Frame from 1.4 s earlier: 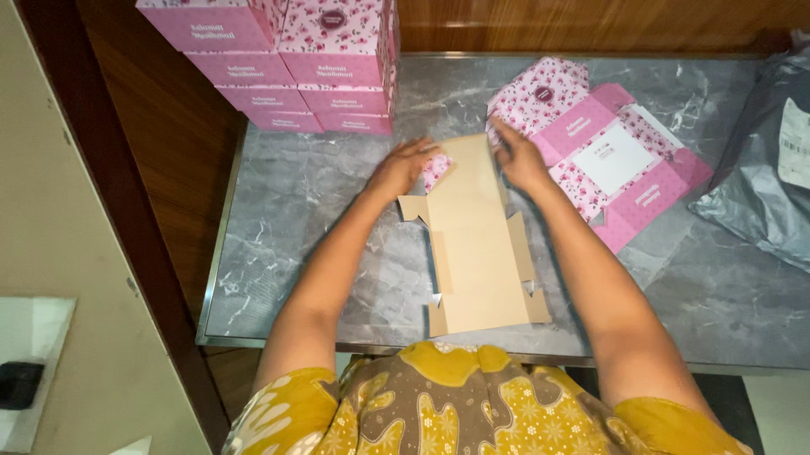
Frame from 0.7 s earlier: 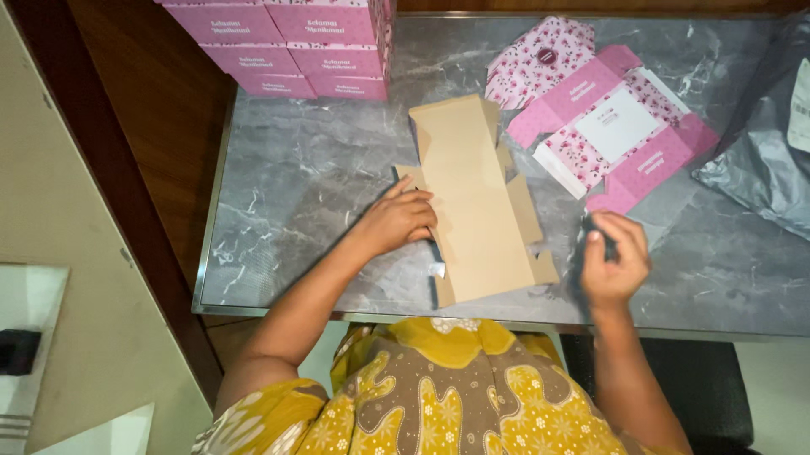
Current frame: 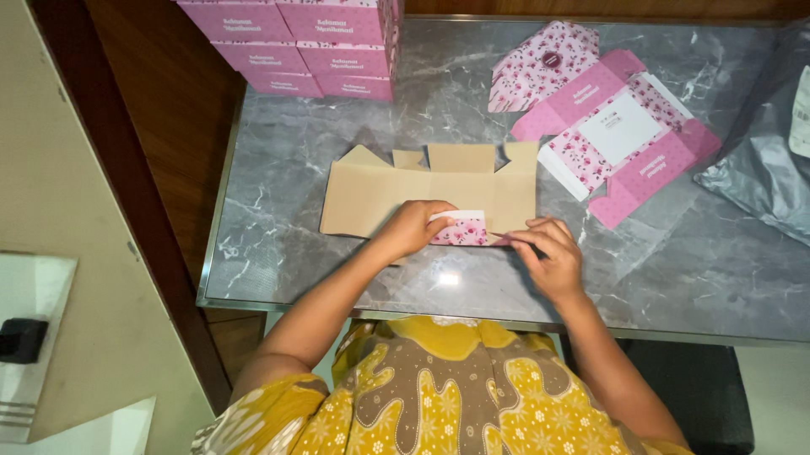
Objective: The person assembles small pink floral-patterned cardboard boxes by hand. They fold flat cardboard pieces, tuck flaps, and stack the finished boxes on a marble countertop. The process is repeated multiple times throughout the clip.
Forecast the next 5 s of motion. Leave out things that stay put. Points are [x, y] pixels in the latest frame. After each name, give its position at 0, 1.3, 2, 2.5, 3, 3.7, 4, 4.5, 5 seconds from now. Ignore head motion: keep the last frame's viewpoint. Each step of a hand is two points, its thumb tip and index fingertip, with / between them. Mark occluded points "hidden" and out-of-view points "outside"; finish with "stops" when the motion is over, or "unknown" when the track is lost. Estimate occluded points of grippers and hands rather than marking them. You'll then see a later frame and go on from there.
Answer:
pink floral cardboard box: [433, 200] [422, 194] [423, 209] [428, 182] [437, 176] [446, 154] [481, 137] [499, 160] [495, 159]
left hand: [451, 223]/[455, 212] [461, 235]/[475, 222] [439, 174]/[459, 181] [451, 184]/[465, 183] [457, 179]/[474, 176] [508, 199]/[506, 189] [477, 202]/[477, 196] [468, 202]/[470, 181] [471, 200]/[462, 191]
right hand: [514, 242]/[515, 234] [507, 180]/[522, 146] [494, 204]/[484, 190] [491, 216]/[484, 202] [500, 212]/[496, 204] [512, 213]/[518, 179] [522, 201]/[527, 170] [531, 197]/[538, 179] [506, 191]/[512, 179]

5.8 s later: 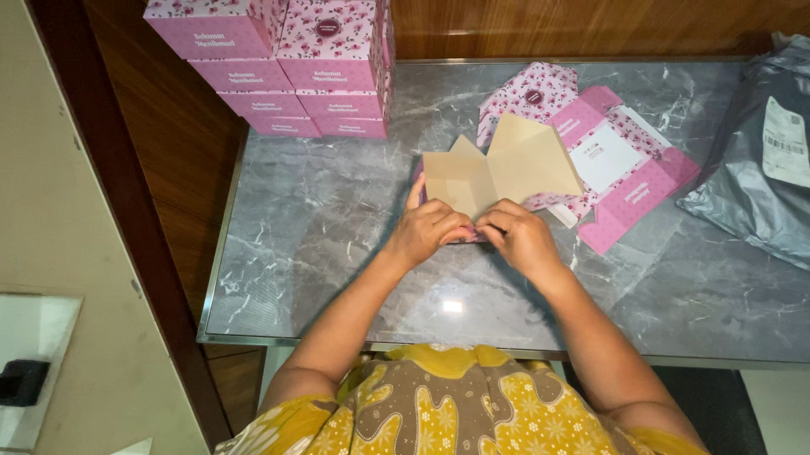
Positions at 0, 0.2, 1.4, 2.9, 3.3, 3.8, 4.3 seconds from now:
pink floral cardboard box: [491, 179] [493, 177] [454, 173] [468, 175] [488, 162] [444, 202] [441, 199]
left hand: [470, 238]/[464, 225] [468, 237]/[462, 225] [434, 183]/[447, 174] [445, 190]/[464, 177] [469, 218]/[471, 200] [407, 231]/[370, 158] [413, 217]/[389, 174]
right hand: [481, 228]/[480, 222] [477, 234]/[473, 215] [514, 188]/[494, 189] [490, 188]/[489, 188] [479, 179]/[480, 170] [486, 241]/[477, 230] [518, 202]/[518, 177]

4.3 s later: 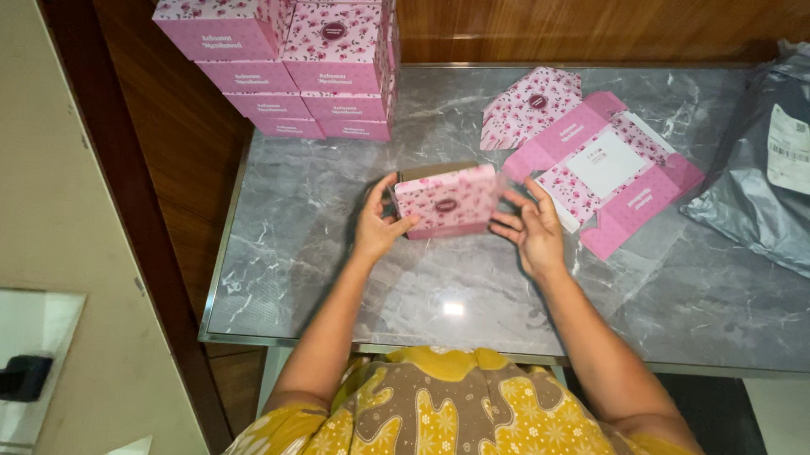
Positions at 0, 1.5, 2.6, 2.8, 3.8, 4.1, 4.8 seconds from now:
pink floral cardboard box: [445, 202] [439, 211] [435, 214] [431, 208] [443, 201] [444, 208] [425, 159]
left hand: [417, 219]/[394, 176] [399, 198]/[403, 205] [415, 242]/[402, 189] [408, 239]/[399, 193] [416, 204]/[408, 170] [410, 207]/[410, 178] [367, 169]/[361, 142]
right hand: [523, 206]/[524, 181] [472, 219]/[483, 188] [469, 252]/[484, 225] [471, 242]/[492, 218] [480, 216]/[484, 191] [468, 229]/[481, 191] [462, 183]/[471, 154]

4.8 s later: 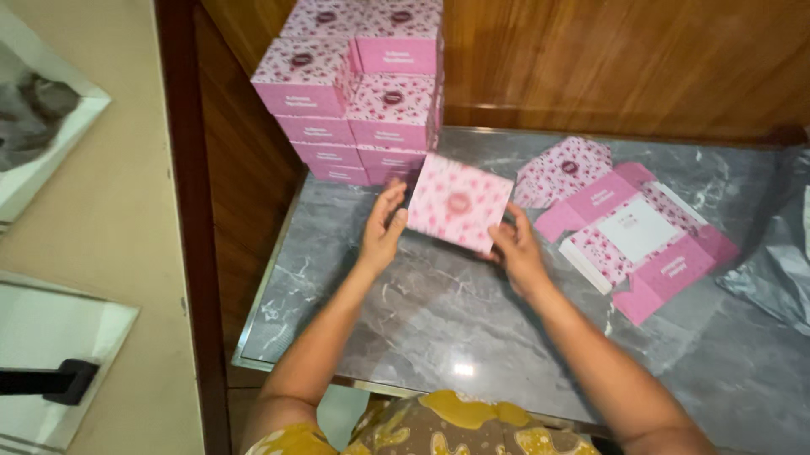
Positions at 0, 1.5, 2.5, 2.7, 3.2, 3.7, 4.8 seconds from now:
pink floral cardboard box: [458, 206] [381, 83] stops
pink floral cardboard box: [624, 220] [624, 220] [624, 208] [599, 199] [522, 217] [500, 241] [498, 225]
left hand: [405, 211]/[401, 187] [338, 172]/[304, 167] [493, 236]/[490, 216] [498, 234]/[496, 215] [454, 242]/[449, 212] [443, 329]/[461, 285] [455, 271]/[452, 253]
right hand: [492, 231]/[502, 205] [457, 181]/[477, 145] [602, 231]/[607, 235] [617, 209]/[614, 211] [597, 230]/[585, 225] [538, 292]/[544, 263] [490, 316]/[502, 274]

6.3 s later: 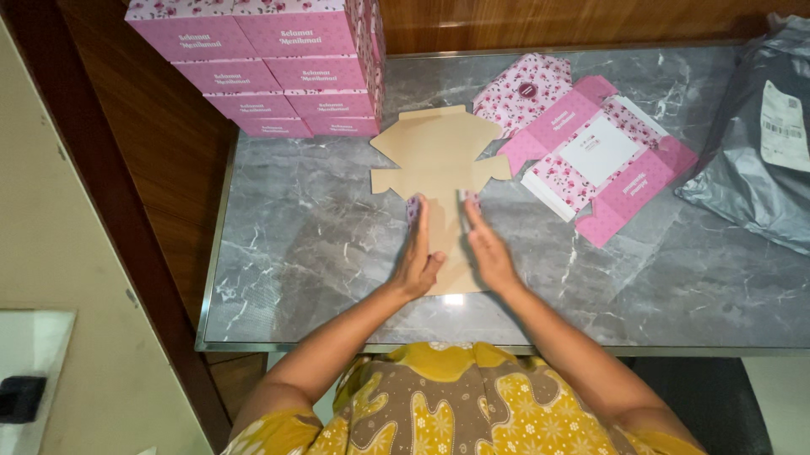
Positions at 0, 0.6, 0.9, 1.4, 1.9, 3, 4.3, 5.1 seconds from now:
pink floral cardboard box: [440, 196] [441, 192] [438, 189] [450, 186] [456, 207] [448, 232] [444, 216] [441, 203]
left hand: [443, 254]/[419, 202] [426, 229]/[409, 196] [327, 187]/[349, 168] [379, 172]/[383, 160] [404, 189]/[418, 187] [424, 173]/[424, 161] [379, 177]/[383, 140] [366, 205]/[360, 171]
right hand: [472, 231]/[472, 201] [466, 241]/[467, 203] [531, 183]/[545, 168] [475, 187]/[492, 160] [497, 173]/[502, 153] [462, 195]/[489, 139] [513, 168]/[527, 141] [450, 273]/[442, 243]

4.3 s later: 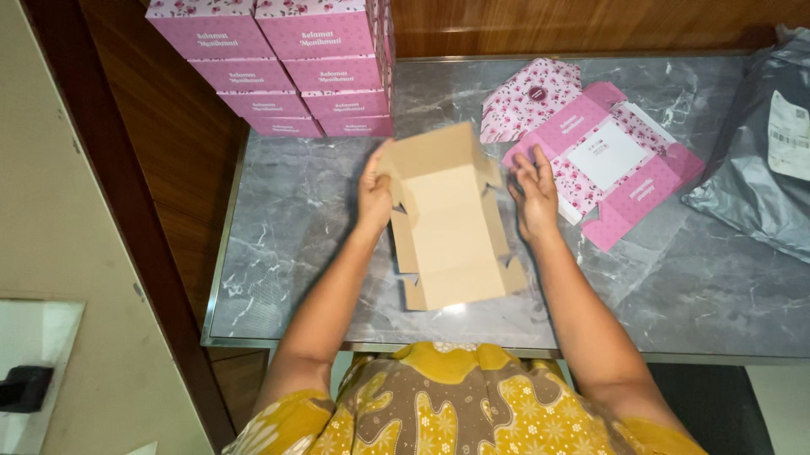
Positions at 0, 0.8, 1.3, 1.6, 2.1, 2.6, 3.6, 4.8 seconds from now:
pink floral cardboard box: [451, 221] [448, 208] [423, 202] [428, 198] [426, 206] [422, 208] [421, 217] [414, 205]
left hand: [387, 180]/[392, 144] [374, 208]/[369, 174] [351, 219]/[316, 185] [410, 270]/[428, 241] [450, 221]/[450, 214] [460, 226]/[461, 219] [451, 262]/[452, 257] [441, 214]/[454, 210]
right hand: [520, 175]/[535, 149] [455, 277]/[448, 248] [484, 272]/[474, 261] [498, 255]/[495, 244] [498, 235]/[504, 230] [487, 230]/[490, 215] [502, 194]/[498, 184] [491, 232]/[486, 221]

